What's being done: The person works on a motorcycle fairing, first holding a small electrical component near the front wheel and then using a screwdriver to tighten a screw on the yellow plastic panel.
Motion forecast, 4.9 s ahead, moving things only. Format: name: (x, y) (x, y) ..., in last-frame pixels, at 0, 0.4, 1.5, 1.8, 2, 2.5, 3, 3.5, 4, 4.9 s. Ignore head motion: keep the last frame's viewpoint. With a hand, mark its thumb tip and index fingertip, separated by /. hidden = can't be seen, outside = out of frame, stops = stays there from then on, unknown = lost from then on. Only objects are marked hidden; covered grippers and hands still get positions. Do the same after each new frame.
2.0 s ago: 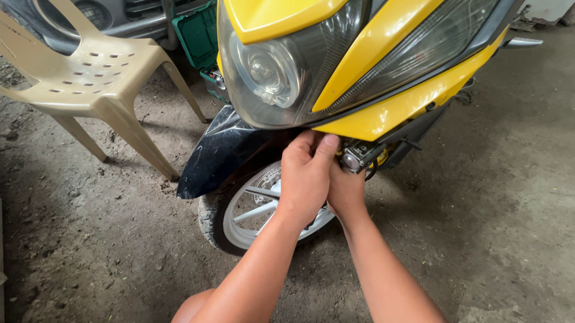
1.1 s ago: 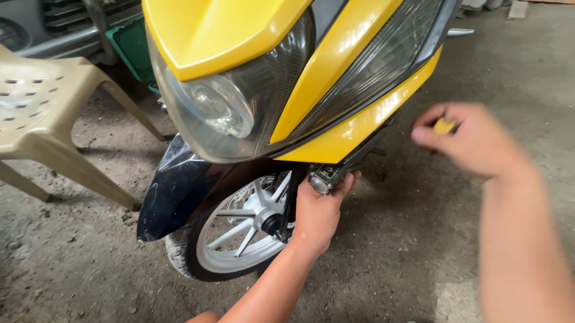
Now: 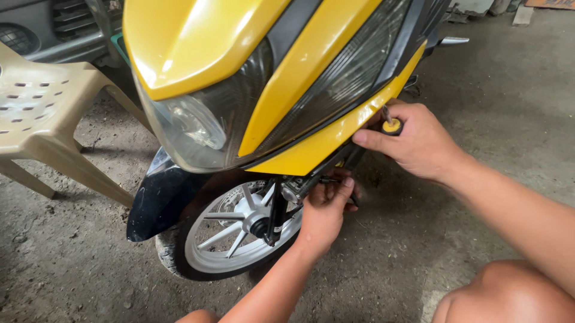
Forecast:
stubby yellow and black screwdriver: (392, 126) (429, 111) (474, 119) (468, 116) (465, 120) (486, 110) (488, 102) (448, 144) (511, 119) (344, 245)
thin black lamp cable: (341, 183) (349, 180) (348, 172) (350, 174) (350, 176) (343, 179) (344, 172) (349, 171) (342, 172) (343, 174)
black cable with round connector: hidden hidden (381, 125) (383, 118) (381, 119) (388, 112) (395, 104) (384, 113) (373, 123) (373, 123)
left hand: (350, 182)/(349, 176) (347, 176)/(349, 177) (338, 165)/(340, 159) (337, 170)/(343, 165) (328, 171)/(339, 167) (369, 183)/(375, 176) (355, 177)/(351, 171) (354, 173)/(345, 167) (355, 177)/(350, 171) (339, 218)/(327, 198)
right hand: (359, 142)/(358, 132) (386, 111)/(381, 126) (376, 137)/(377, 121) (381, 125)/(384, 115) (377, 128)/(379, 117) (385, 119)/(385, 110) (390, 107)/(389, 106) (372, 152)/(370, 136) (393, 127)/(395, 111) (335, 251)/(330, 239)

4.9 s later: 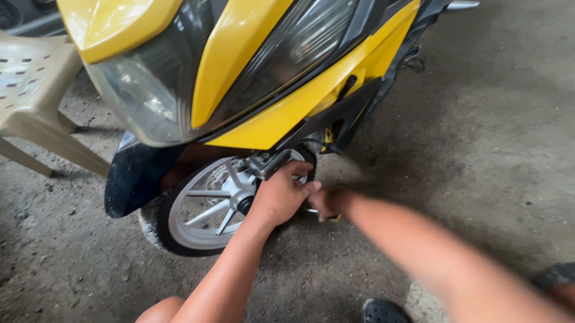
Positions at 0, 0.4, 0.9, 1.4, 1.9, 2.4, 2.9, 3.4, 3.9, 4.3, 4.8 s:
stubby yellow and black screwdriver: (329, 215) (303, 245) (301, 245) (310, 249) stops
thin black lamp cable: (322, 144) (322, 144) (322, 144) (317, 142) (294, 138) (301, 138) (304, 136) (295, 144) (310, 140) (308, 133) hidden
left hand: (317, 186)/(307, 167) (309, 176)/(302, 162) (301, 166)/(296, 159) (299, 148)/(298, 152) (273, 163)/(254, 136) (273, 161)/(259, 139) (273, 164)/(257, 140) (305, 167)/(304, 146) (312, 142)/(309, 139) (311, 142)/(311, 135) (288, 139)/(280, 131)
right hand: (323, 222)/(319, 211) (307, 254)/(306, 245) (304, 257)/(301, 239) (330, 179)/(328, 164) (313, 147)/(311, 139) (317, 148)/(310, 136) (319, 146)/(310, 132) (311, 156)/(308, 142) (329, 152)/(336, 139) (323, 145)/(321, 132) (336, 112)/(338, 92)

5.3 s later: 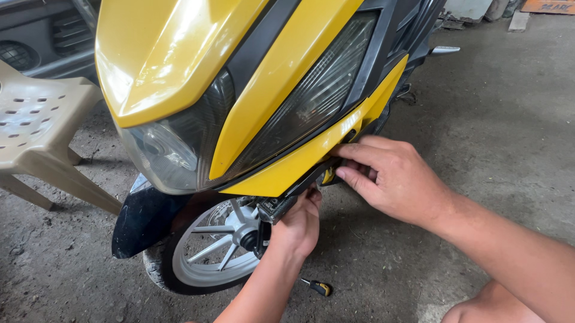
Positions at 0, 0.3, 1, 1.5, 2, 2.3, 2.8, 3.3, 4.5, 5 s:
black cable with round connector: (349, 137) (352, 136) (351, 139) (344, 145) (357, 139) (364, 135) (364, 126) (350, 147) (358, 140) (360, 143)
left hand: (305, 179)/(301, 175) (311, 181)/(319, 178) (305, 180)/(312, 173) (310, 182)/(314, 173) (307, 186)/(309, 174) (306, 185)/(309, 176) (306, 185)/(309, 179) (307, 185)/(308, 178) (308, 187)/(309, 179) (312, 186)/(314, 180)
right hand: (341, 172)/(339, 152) (336, 167)/(339, 158) (338, 139)/(334, 149) (330, 149)/(325, 163) (354, 142)/(357, 141) (355, 142)/(353, 134) (368, 123)/(367, 118) (353, 156)/(348, 141) (349, 150)/(351, 136) (350, 153)/(353, 138)

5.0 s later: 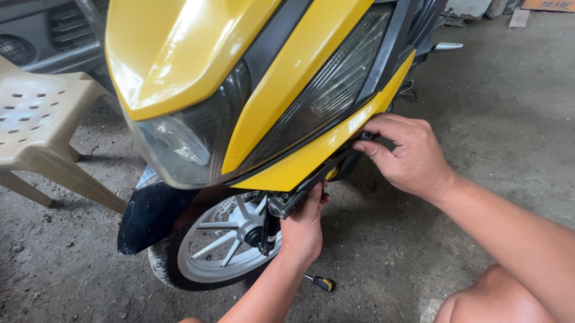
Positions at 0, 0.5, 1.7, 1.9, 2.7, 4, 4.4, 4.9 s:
black cable with round connector: (366, 136) (381, 111) (371, 121) (368, 124) (362, 129) stops
left hand: (317, 181)/(318, 175) (315, 181)/(314, 162) (299, 120)/(315, 105) (297, 118)/(313, 103) (313, 133)/(320, 124) (312, 146)/(320, 140) (289, 129)/(306, 115) (275, 112)/(292, 94)
right hand: (356, 147)/(359, 132) (371, 118)/(368, 115) (361, 132)/(359, 128) (359, 135)/(358, 131) (353, 140)/(353, 131) (353, 133)/(353, 126) stops

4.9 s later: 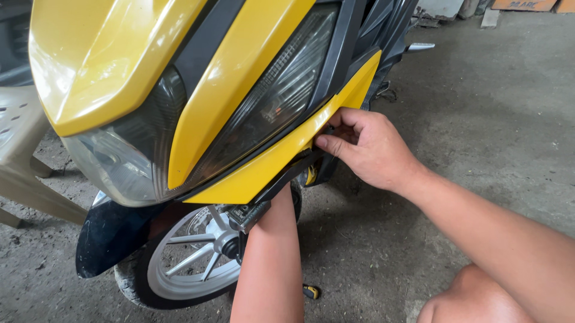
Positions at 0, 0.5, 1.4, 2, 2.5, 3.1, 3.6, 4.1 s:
black cable with round connector: (328, 130) (329, 130) (332, 126) (345, 126) (323, 146) (336, 141) stops
left hand: (242, 119)/(259, 100) (243, 118)/(262, 100) (256, 123)/(280, 107) (285, 152)/(293, 139) (279, 181)/(281, 166) (277, 183)/(287, 164) (279, 189)/(289, 162) (299, 181)/(286, 167)
right hand: (320, 140)/(319, 132) (320, 141)/(320, 132) (322, 137)/(322, 128) (336, 136)/(337, 123) (323, 149)/(311, 132) (304, 156)/(306, 144) (304, 161)/(304, 147) (310, 157)/(307, 146)

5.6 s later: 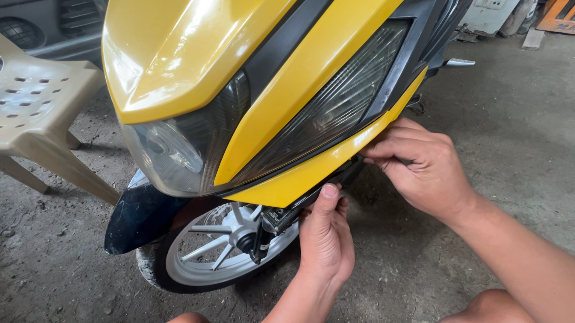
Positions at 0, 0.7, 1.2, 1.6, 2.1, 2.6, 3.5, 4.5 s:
black cable with round connector: (368, 158) (368, 156) (370, 148) (368, 152) (379, 138) (385, 145) (380, 138) (368, 156)
right hand: (375, 158)/(366, 152) (369, 160)/(365, 151) (377, 154)/(376, 142) (372, 162)/(376, 150) (376, 154)/(375, 141) (374, 160)/(375, 141) (376, 151)/(381, 141) (377, 157)/(362, 145)

